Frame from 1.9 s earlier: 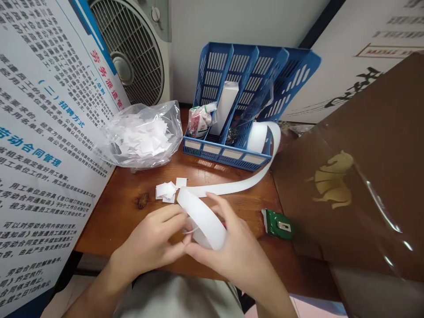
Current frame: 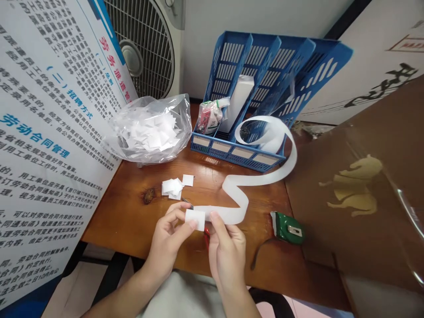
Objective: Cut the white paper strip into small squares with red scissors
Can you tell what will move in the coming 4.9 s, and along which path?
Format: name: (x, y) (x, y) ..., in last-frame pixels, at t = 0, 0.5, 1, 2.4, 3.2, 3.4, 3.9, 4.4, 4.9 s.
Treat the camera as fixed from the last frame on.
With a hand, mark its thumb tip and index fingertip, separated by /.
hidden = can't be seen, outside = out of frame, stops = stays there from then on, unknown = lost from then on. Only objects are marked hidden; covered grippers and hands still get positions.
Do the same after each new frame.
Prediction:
long white paper strip: (258, 180) (261, 179) (265, 178) (262, 180) (261, 177) (262, 176) (259, 171) (265, 171) (267, 173)
red-handled scissors: (207, 233) (207, 233) (207, 233) (207, 233) (212, 232) (208, 229) (236, 257) (222, 255) (221, 245)
small white paper square (template): (195, 220) (201, 214) (205, 218) (200, 214) (185, 209) (185, 206) (184, 200) (195, 214) (198, 217)
left hand: (196, 218)/(191, 231) (204, 214)/(199, 208) (206, 215)/(208, 219) (198, 212)/(201, 216) (187, 205)/(190, 204) (185, 204)/(188, 204) (184, 199)/(187, 204) (197, 215)/(198, 213) (200, 216)/(202, 215)
right hand: (213, 212)/(209, 211) (205, 211)/(203, 209) (209, 216)/(209, 225) (202, 218)/(203, 227) (230, 245)/(222, 231) (229, 245)/(215, 230) (232, 274)/(231, 262) (220, 284)/(214, 255) (216, 269)/(212, 259)

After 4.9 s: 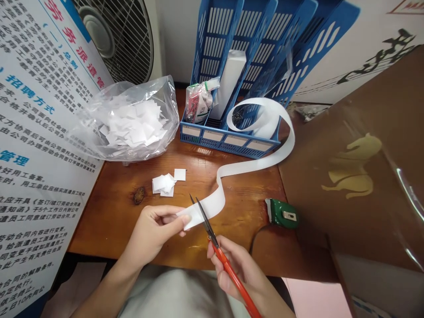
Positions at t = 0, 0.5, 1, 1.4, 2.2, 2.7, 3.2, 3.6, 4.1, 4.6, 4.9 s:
red-handled scissors: (217, 247) (216, 249) (216, 249) (216, 249) (216, 253) (216, 253) (214, 252) (215, 254) (216, 253) (221, 242) (224, 238)
small white paper square (template): (191, 217) (191, 218) (191, 219) (191, 219) (190, 221) (190, 221) (188, 220) (188, 220) (188, 219) (177, 206) (166, 183)
small white paper square: hidden hidden hidden hidden hidden hidden hidden hidden hidden (178, 207) (167, 185)
left hand: (193, 217)/(195, 215) (193, 220)/(193, 221) (192, 219)/(194, 213) (192, 219)/(194, 215) (193, 219)/(197, 218) (195, 220)/(196, 220) (192, 222)/(194, 217) (193, 224)/(193, 218) (192, 217)/(193, 221) (180, 204)/(179, 198) (167, 183)/(168, 183)
right hand: (213, 273)/(209, 259) (208, 274)/(210, 260) (215, 272)/(212, 263) (213, 274)/(210, 262) (212, 278)/(212, 269) (206, 273)/(205, 268) (203, 268)/(207, 265) (207, 272)/(207, 266) (202, 273)/(209, 267) (210, 247)/(214, 256) (216, 246)/(215, 253)

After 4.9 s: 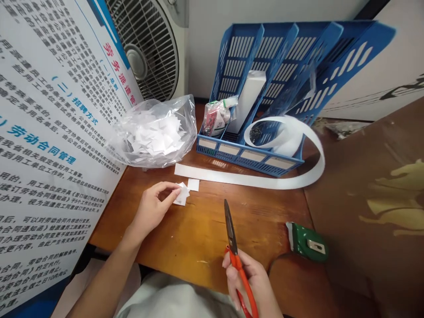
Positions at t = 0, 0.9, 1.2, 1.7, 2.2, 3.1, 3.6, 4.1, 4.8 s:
long white paper strip: (288, 183) (288, 183) (288, 183) (288, 183) (288, 183) (302, 178) (296, 181) stops
red-handled scissors: (235, 256) (240, 249) (239, 248) (239, 248) (241, 248) (283, 241) (274, 246) stops
small white paper square (template): (180, 190) (170, 191) (171, 191) (172, 191) (169, 177) (227, 235) (223, 238) (225, 233) (221, 231)
left hand: (182, 190)/(182, 190) (173, 188)/(176, 186) (174, 190)/(178, 184) (175, 188)/(176, 188) (174, 176)/(176, 178) (225, 231)/(222, 237) (221, 231)/(223, 235) (227, 235)/(227, 230) (224, 228)/(227, 224)
right hand: (226, 262)/(225, 270) (233, 257)/(225, 265) (233, 257)/(224, 264) (233, 256)/(225, 262) (234, 255)/(226, 262) (244, 229)/(256, 242) (235, 235)/(248, 247) (237, 231)/(248, 244) (231, 230)/(247, 242)

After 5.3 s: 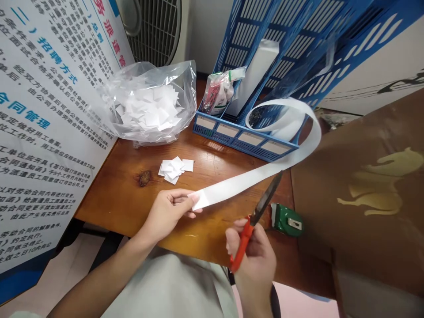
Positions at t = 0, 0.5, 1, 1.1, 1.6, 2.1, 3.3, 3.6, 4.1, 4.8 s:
long white paper strip: (282, 163) (275, 161) stops
red-handled scissors: (251, 225) (222, 258) (216, 245) stops
small white paper square (template): (199, 200) (194, 206) stops
left hand: (203, 196)/(204, 194) (197, 201)/(200, 201) (200, 205)/(202, 203) (200, 205)/(202, 203) (198, 204)/(203, 204) (199, 206)/(203, 206) (199, 208)/(202, 215) (199, 208)/(202, 216) (200, 209)/(202, 217) (198, 206)/(199, 214)
right hand: (225, 226)/(234, 225) (212, 275)/(209, 264) (209, 266)/(204, 252) (211, 267)/(204, 252) (207, 250)/(205, 261) (206, 253)/(206, 264) (211, 260)/(202, 258) (210, 258)/(203, 263) (209, 254)/(203, 265) (211, 261)/(204, 263)

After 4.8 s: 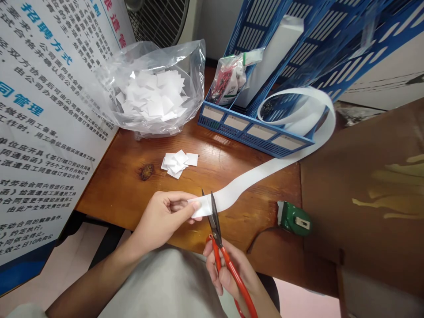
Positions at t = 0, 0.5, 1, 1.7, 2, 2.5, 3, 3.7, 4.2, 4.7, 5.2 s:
long white paper strip: (290, 158) (290, 159) (291, 159) (294, 159) (299, 157) (300, 153) (295, 156) stops
red-handled scissors: (220, 246) (219, 247) (218, 246) (218, 247) (219, 233) (240, 190) (243, 190) (250, 219) (258, 215) (262, 217) (265, 214)
small white paper square (template): (201, 207) (200, 208) (200, 207) (198, 206) (192, 200) (184, 198) (166, 174) (173, 161) (183, 173) (193, 184) (202, 195)
small white paper square: hidden hidden hidden hidden (194, 200) (186, 198) (180, 175) (187, 151) stops
left hand: (204, 203)/(205, 211) (203, 205)/(205, 211) (203, 204)/(206, 210) (203, 202)/(205, 206) (197, 197)/(196, 201) (197, 193)/(191, 200) (182, 171)/(180, 184) (183, 154)/(184, 153) unknown
right hand: (216, 260)/(207, 260) (211, 254)/(207, 262) (209, 262)/(207, 263) (208, 257)/(210, 267) (200, 237)/(213, 246) (208, 196)/(217, 192) (218, 189)/(222, 189) (230, 213)/(232, 212) (230, 212)/(236, 211) (232, 211)/(238, 211) (234, 210)/(239, 212)

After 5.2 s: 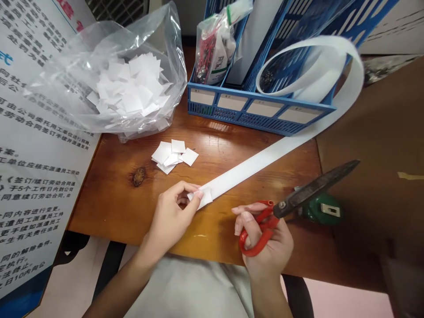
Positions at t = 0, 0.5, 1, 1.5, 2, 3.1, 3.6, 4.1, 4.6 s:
red-handled scissors: (282, 210) (270, 203) (270, 208) (266, 207) (263, 206) hidden (232, 257) stops
small white paper square (template): (202, 197) (203, 210) (208, 204) (208, 205) (207, 206) (199, 206) (201, 213) stops
left hand: (202, 193)/(201, 196) (201, 206)/(197, 212) (205, 202)/(202, 206) (211, 209)/(203, 197) (212, 208)/(207, 202) (202, 204)/(200, 205) (203, 212)/(200, 210) stops
right hand: (242, 210)/(249, 211) (221, 198)/(239, 208) (223, 200)/(240, 212) (217, 202)/(238, 212) (215, 203)/(238, 212) unknown

